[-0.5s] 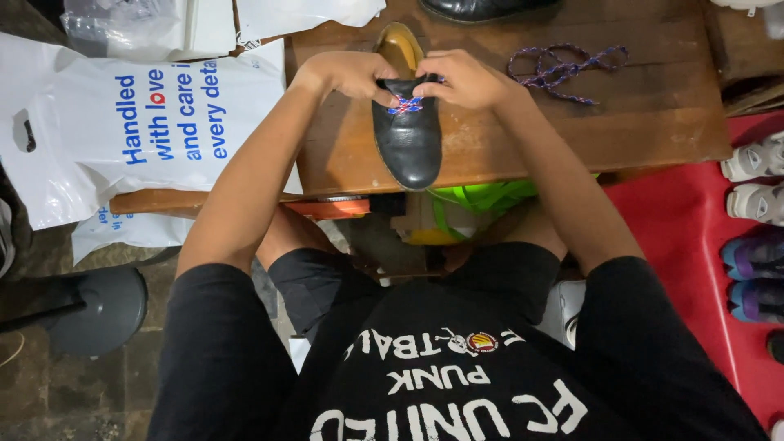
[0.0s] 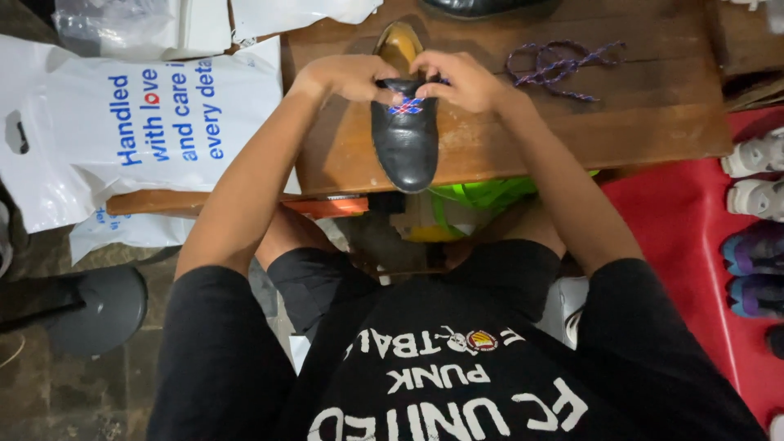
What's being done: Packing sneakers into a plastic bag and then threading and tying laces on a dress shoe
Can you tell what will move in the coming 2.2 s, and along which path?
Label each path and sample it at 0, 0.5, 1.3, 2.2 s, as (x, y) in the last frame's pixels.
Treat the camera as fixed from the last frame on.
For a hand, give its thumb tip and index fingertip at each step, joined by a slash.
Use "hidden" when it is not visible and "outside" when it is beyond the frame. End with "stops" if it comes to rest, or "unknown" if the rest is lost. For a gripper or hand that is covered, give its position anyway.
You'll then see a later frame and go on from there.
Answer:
red, white and blue shoelace: (408, 104) (417, 98) stops
left hand: (403, 103)/(394, 104) (407, 87)/(379, 100) (405, 122)/(400, 102) (445, 72)/(440, 77)
right hand: (419, 92)/(413, 75) (431, 87)/(432, 78) (441, 69)/(449, 72) (444, 59)/(451, 64)

